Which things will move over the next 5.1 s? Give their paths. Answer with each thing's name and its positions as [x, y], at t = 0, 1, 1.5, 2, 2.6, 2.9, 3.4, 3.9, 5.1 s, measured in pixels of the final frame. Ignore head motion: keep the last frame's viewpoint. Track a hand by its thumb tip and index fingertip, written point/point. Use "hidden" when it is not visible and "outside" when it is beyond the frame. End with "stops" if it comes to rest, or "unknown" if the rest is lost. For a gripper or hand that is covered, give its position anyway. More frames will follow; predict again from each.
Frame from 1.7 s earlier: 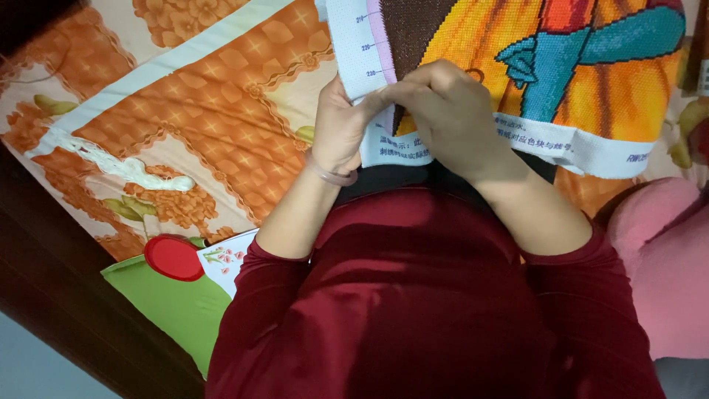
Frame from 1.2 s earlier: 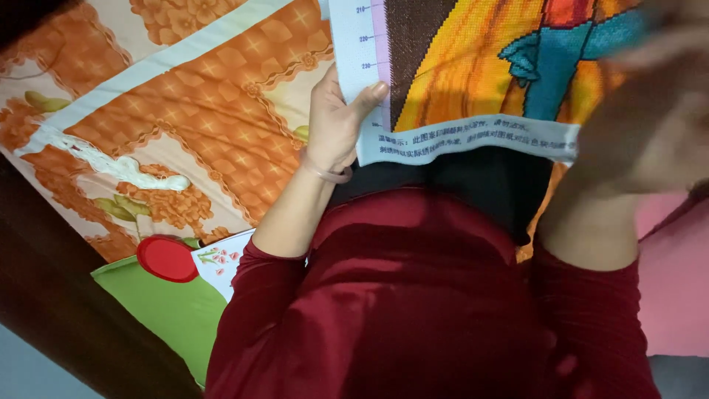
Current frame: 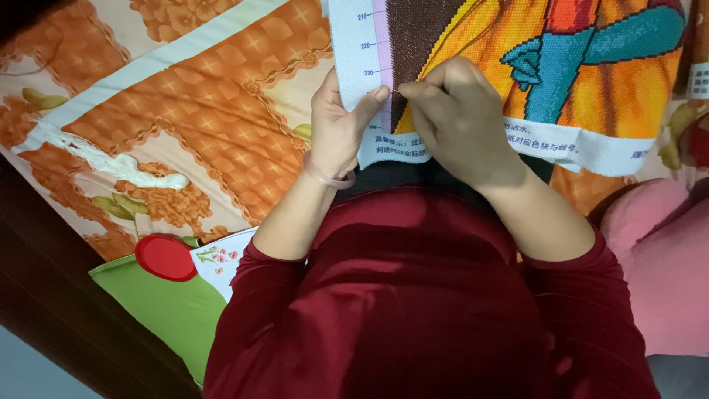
left hand: [384, 89]/[373, 66] [398, 95]/[393, 69] [397, 94]/[387, 68] [385, 83]/[374, 52] [384, 88]/[372, 57] [386, 89]/[373, 55] [387, 89]/[375, 58] [391, 92]/[380, 59] [386, 94]/[377, 65]
right hand: [422, 90]/[405, 86] [424, 87]/[418, 88] [495, 81]/[471, 75] [491, 92]/[487, 85] [419, 92]/[405, 84] [420, 91]/[405, 85] [419, 93]/[406, 88] [424, 85]/[412, 85] unknown

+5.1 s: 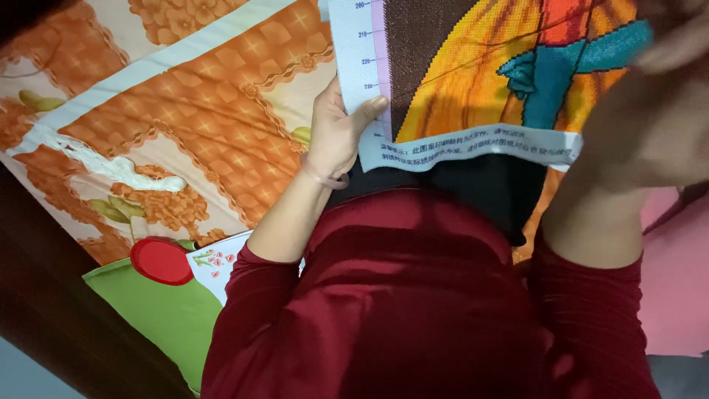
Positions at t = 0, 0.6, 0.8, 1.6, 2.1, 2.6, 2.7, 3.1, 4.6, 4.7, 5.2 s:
left hand: [383, 97]/[374, 69] [382, 96]/[371, 70] [382, 97]/[371, 71] [390, 98]/[382, 71] [391, 102]/[384, 73] [389, 95]/[381, 70] [389, 94]/[380, 66] [387, 89]/[376, 55] [391, 93]/[388, 64] [391, 94]/[389, 66] [396, 99]/[393, 74]

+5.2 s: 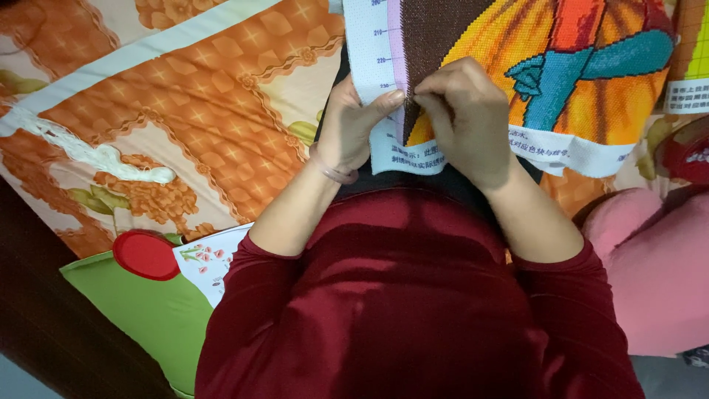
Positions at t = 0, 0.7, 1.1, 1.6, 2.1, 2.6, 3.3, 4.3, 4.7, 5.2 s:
sewing needle with brown thread: [410, 96] [441, 89] [404, 92] [403, 94] [408, 96] [412, 97] hidden hidden [424, 99] [403, 88]
left hand: [400, 97]/[398, 71] [391, 91]/[380, 53] [392, 91]/[384, 62] [393, 93]/[385, 63] [396, 94]/[395, 63] [402, 96]/[397, 71] [387, 85]/[375, 53] [387, 82]/[376, 52] [390, 86]/[377, 55] [390, 88]/[377, 52]
right hand: [418, 90]/[415, 94] [476, 81]/[458, 85] [430, 91]/[412, 85] [431, 95]/[415, 90] [433, 82]/[417, 88] [419, 98]/[421, 88] [608, 176]/[628, 207] [551, 250]/[533, 260] [441, 93]/[434, 93] [425, 91]/[409, 85]

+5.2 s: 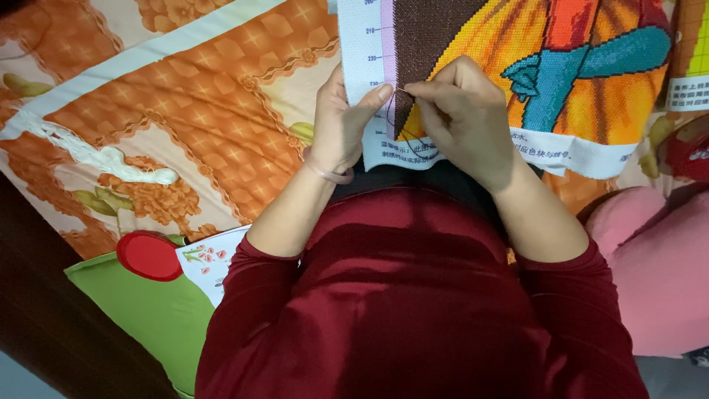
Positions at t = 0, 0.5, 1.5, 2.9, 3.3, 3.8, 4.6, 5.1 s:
left hand: [389, 89]/[376, 54] [391, 91]/[380, 59] [394, 90]/[385, 57] [389, 89]/[379, 58] [388, 89]/[379, 60] [389, 91]/[378, 59] [396, 95]/[396, 65] [397, 97]/[400, 65]
right hand: [423, 92]/[407, 86] [421, 88]/[413, 84] [425, 81]/[417, 84] [670, 139]/[642, 122] [429, 86]/[419, 87] [422, 89]/[410, 84] [425, 86]/[415, 89] [426, 86]/[415, 89]

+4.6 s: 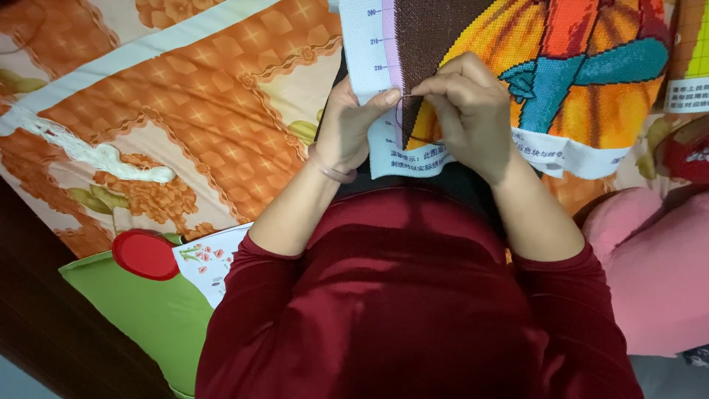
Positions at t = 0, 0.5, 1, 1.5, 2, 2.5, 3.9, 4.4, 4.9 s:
left hand: [397, 95]/[397, 65] [398, 96]/[401, 65] [399, 92]/[396, 79] [390, 87]/[380, 53] [386, 87]/[376, 59] [387, 89]/[375, 58] [397, 97]/[395, 77] [387, 85]/[378, 53] [387, 82]/[375, 49]
right hand: [426, 86]/[416, 89] [427, 86]/[416, 89] [415, 92]/[401, 90] [606, 235]/[648, 243] [421, 88]/[410, 84] [420, 93]/[407, 85] [409, 96]/[397, 93] outside/[672, 134] [461, 150]/[448, 156]

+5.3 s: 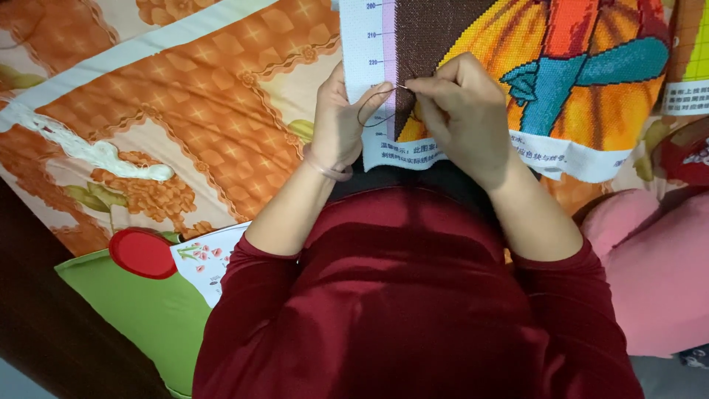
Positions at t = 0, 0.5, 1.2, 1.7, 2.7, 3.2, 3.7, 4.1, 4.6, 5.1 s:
left hand: [386, 88]/[373, 53] [388, 89]/[374, 51] [399, 94]/[393, 61] [399, 97]/[388, 70] [388, 85]/[377, 51] [389, 87]/[378, 54] [393, 89]/[383, 54] [398, 90]/[392, 57] [396, 94]/[387, 66] [384, 85]/[372, 50]
right hand: [422, 85]/[410, 81] [420, 86]/[411, 83] [430, 86]/[418, 89] [412, 90]/[403, 86] [422, 82]/[411, 77] [423, 88]/[411, 83] [427, 80]/[419, 81] [430, 82]/[418, 85] [401, 91]/[404, 100] [632, 100]/[637, 102]

